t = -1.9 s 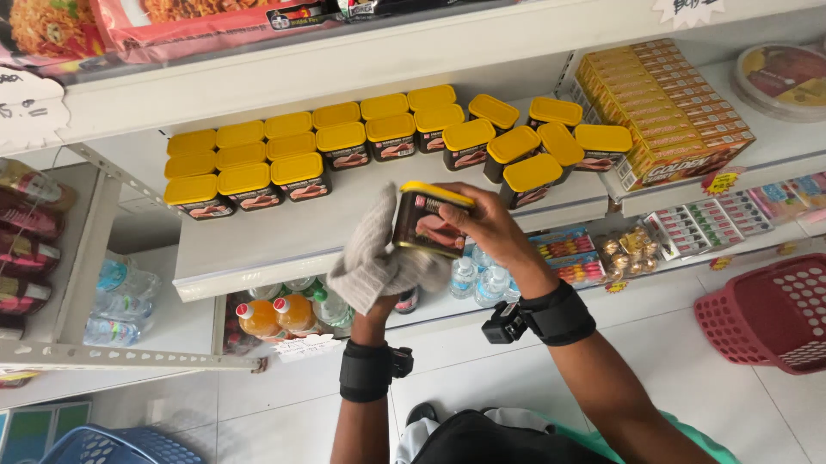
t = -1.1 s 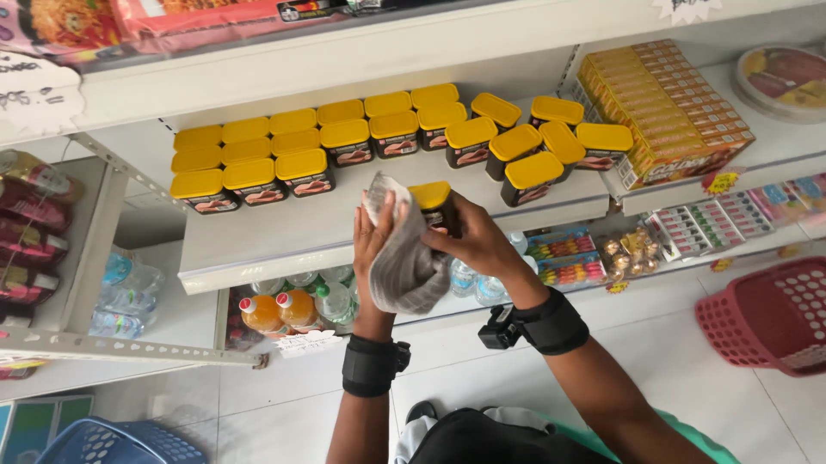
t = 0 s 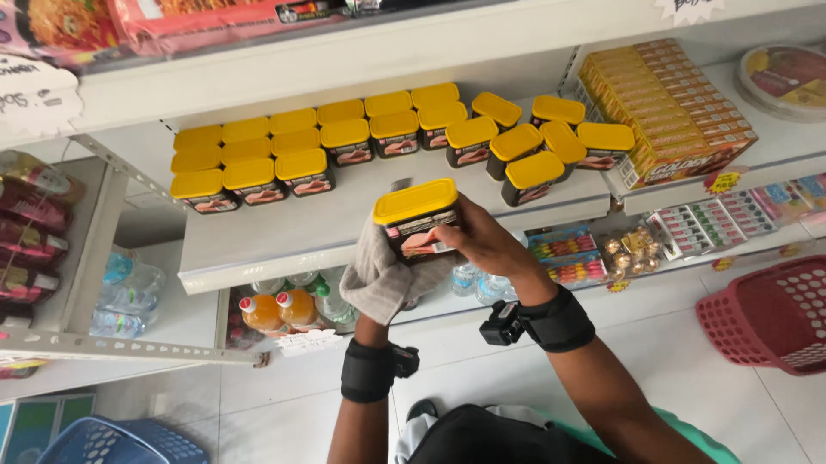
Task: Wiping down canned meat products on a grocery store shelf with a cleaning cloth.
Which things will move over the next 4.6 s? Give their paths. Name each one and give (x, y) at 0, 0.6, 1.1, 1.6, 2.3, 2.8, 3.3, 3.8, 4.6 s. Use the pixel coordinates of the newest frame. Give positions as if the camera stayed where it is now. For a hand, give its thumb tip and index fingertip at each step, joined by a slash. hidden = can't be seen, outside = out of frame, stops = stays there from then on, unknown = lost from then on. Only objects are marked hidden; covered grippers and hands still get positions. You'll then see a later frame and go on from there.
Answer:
grey cleaning cloth: (383, 277) (390, 280) (388, 278) (383, 292) (390, 274) (394, 270) (380, 252) (419, 244) (360, 206)
black meat can with yellow lid: (418, 220) (418, 219) (442, 228) (428, 229) (435, 237) (425, 216) (416, 206) (423, 204) (352, 171)
left hand: (399, 252)/(384, 223) (432, 265)/(407, 216) (435, 257)/(389, 200) (425, 270)/(389, 225) (425, 266)/(410, 216) (432, 248)/(393, 198) (403, 237)/(385, 217) (434, 244)/(410, 204) (377, 207)/(348, 175)
right hand: (438, 230)/(425, 199) (412, 273)/(429, 169) (445, 260)/(437, 171) (421, 273)/(410, 195) (427, 266)/(425, 224) (433, 227)/(432, 200) (420, 220)/(434, 186) (447, 225)/(436, 197) (377, 191)/(373, 184)

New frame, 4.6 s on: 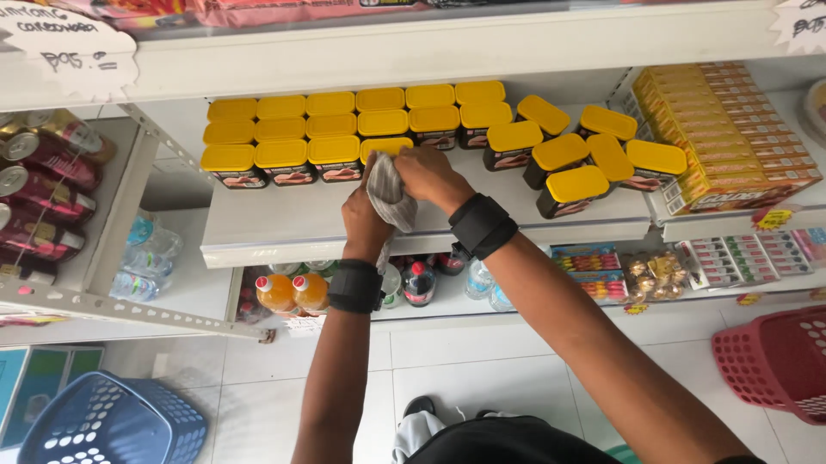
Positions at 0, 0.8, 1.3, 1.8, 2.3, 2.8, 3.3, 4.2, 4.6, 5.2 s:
grey cleaning cloth: (390, 193) (471, 223) (526, 233) (467, 229) (403, 259) (408, 270) (399, 275) (427, 309) (435, 302) (418, 305)
black meat can with yellow lid: (573, 191) (573, 191) (571, 179) (494, 192) (428, 209) (433, 218) (448, 237) (446, 246) (450, 245) (448, 233)
left hand: (406, 196)/(382, 159) (494, 228)/(466, 170) (538, 240)/(532, 184) (486, 236)/(466, 190) (428, 234)/(390, 195) (422, 234)/(393, 195) (428, 253)/(419, 219) (446, 278)/(439, 236) (452, 276)/(441, 230) (436, 276)/(423, 248)
right hand: (408, 179)/(404, 172) (499, 202)/(497, 161) (566, 209)/(554, 180) (497, 210)/(496, 170) (436, 220)/(439, 181) (433, 235)/(436, 197) (437, 254)/(437, 203) (450, 258)/(446, 206) (451, 258)/(441, 203) (456, 236)/(461, 177)

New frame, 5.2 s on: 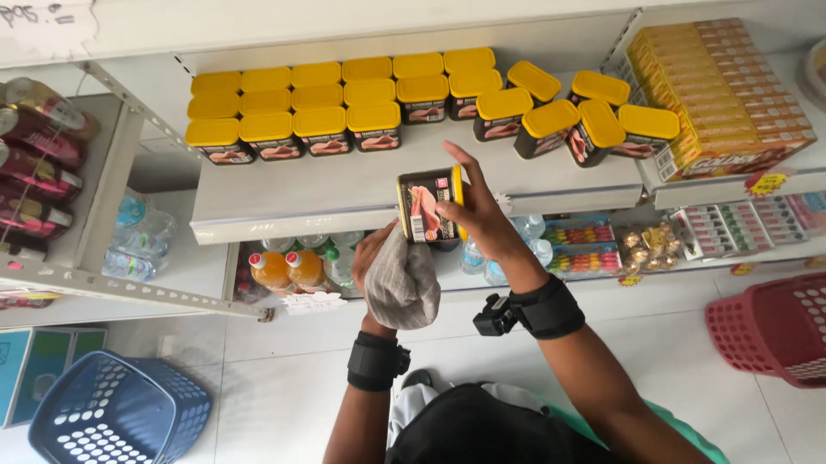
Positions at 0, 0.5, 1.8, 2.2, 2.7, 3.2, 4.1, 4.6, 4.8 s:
grey cleaning cloth: (403, 281) (407, 273) (382, 257) (370, 262) (405, 260) (403, 229) (428, 181) (425, 174) (432, 171)
black meat can with yellow lid: (431, 206) (435, 217) (438, 205) (444, 204) (456, 208) (455, 166) (434, 124) stops
left hand: (422, 252)/(408, 223) (430, 246)/(422, 205) (405, 237)/(387, 202) (402, 250)/(392, 218) (434, 245)/(427, 199) (423, 227)/(405, 185) (440, 187)/(427, 145) (436, 171)/(427, 133) (442, 177)/(431, 135)
right hand: (440, 210)/(446, 151) (431, 222)/(430, 179) (443, 193)/(432, 196) (444, 198)/(443, 192) (430, 229)/(454, 192) (444, 177)/(468, 152) (455, 157)/(443, 133) (451, 149)/(436, 122) (465, 154)/(458, 117)

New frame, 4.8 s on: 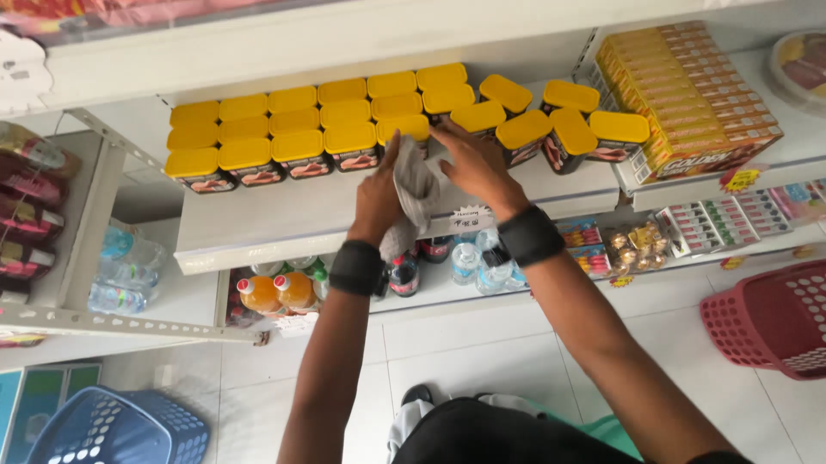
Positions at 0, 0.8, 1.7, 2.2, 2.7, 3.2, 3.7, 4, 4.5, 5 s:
grey cleaning cloth: (413, 187) (445, 209) (377, 284) (379, 286) (397, 307) (398, 309) (422, 298) (400, 293) (411, 308) (415, 293)
black meat can with yellow lid: (523, 137) (465, 168) (390, 224) (415, 229) (421, 247) (395, 237) (436, 229) (439, 231) (421, 242) (436, 229)
left hand: (424, 192)/(410, 151) (457, 209)/(439, 159) (402, 258)/(375, 216) (357, 233)/(335, 244) (421, 276)/(404, 235) (428, 274)/(409, 238) (429, 260)/(408, 216) (438, 269)/(385, 205) (423, 266)/(404, 227) (419, 267)/(411, 237)
right hand: (444, 168)/(434, 132) (476, 181)/(456, 155) (411, 227)/(401, 187) (420, 254)/(421, 201) (422, 272)/(418, 221) (413, 243)/(404, 199) (442, 258)/(421, 204) (449, 273)/(414, 197) (440, 277)/(430, 206) (437, 249)/(448, 210)

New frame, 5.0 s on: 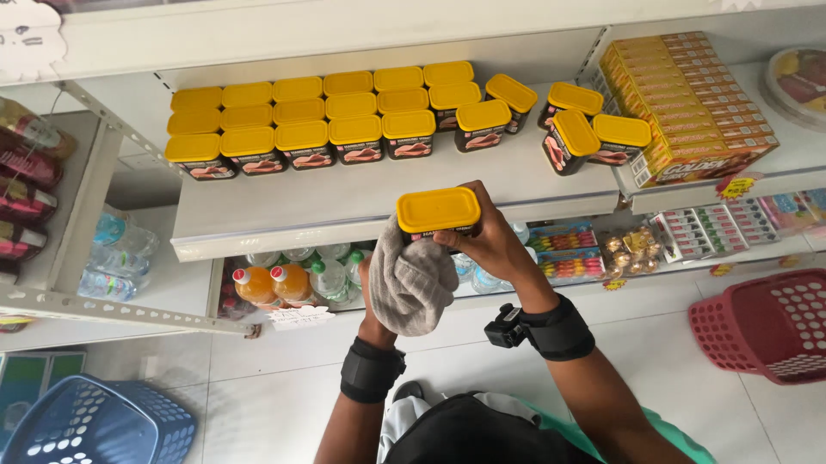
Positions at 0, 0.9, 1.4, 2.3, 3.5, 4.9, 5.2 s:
grey cleaning cloth: (410, 281) (422, 235) (390, 228) (239, 234) (295, 225) (447, 209) (398, 237)
black meat can with yellow lid: (438, 215) (410, 177) (376, 172) (205, 185) (197, 177) stops
black meat can with yellow lid: (481, 125) (481, 125) (481, 125) (481, 125) (481, 125) (462, 166) (457, 164)
left hand: (417, 254)/(410, 224) (417, 223)/(411, 178) (381, 217)/(374, 171) (213, 248)/(192, 196) (273, 225)/(261, 160) (443, 194)/(440, 157) (400, 203)/(387, 183)
right hand: (436, 237)/(448, 198) (416, 188)/(427, 159) (402, 198)/(395, 156) (247, 203)/(217, 189) (321, 206)/(280, 173) (460, 184)/(468, 156) (446, 177)/(463, 142)

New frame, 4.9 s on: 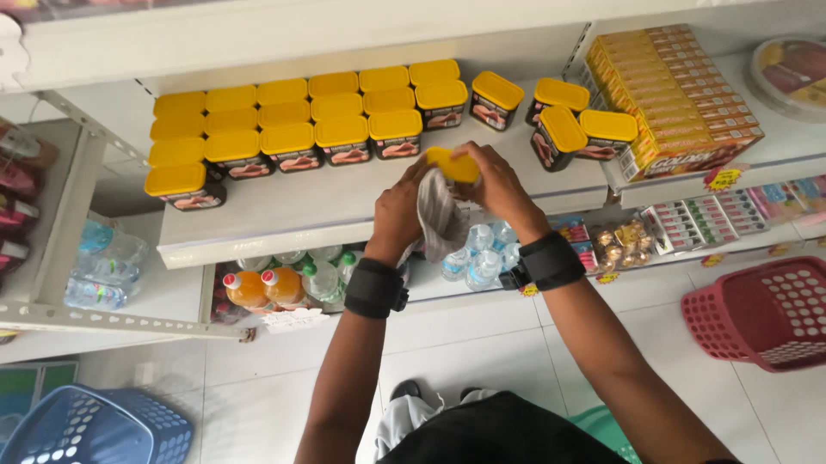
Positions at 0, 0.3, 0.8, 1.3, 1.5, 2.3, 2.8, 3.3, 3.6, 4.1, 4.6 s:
grey cleaning cloth: (440, 215) (391, 247) (398, 280) (400, 275) (362, 264) (403, 304) (423, 292) (411, 271) (411, 305) (391, 284) (392, 270)
black meat can with yellow lid: (454, 170) (448, 169) (416, 226) (441, 256) (438, 247) (442, 236) (455, 217) (451, 229) (445, 254) (403, 233) (434, 247)
left hand: (436, 200)/(431, 162) (391, 213)/(377, 192) (416, 250)/(404, 198) (423, 256)/(400, 210) (376, 259)/(351, 233) (438, 268)/(430, 239) (438, 273)/(414, 220) (451, 292)/(418, 227) (425, 313)/(406, 256) (374, 253)/(367, 233) (423, 255)/(398, 207)
right hand: (453, 189)/(460, 160) (437, 183)/(454, 147) (413, 250)/(420, 196) (412, 281)/(422, 216) (443, 262)/(456, 204) (468, 232)/(453, 194) (435, 263)/(466, 192) (444, 253)/(445, 191) (442, 273)/(443, 194) (422, 263)/(439, 209) (425, 279)/(423, 204)

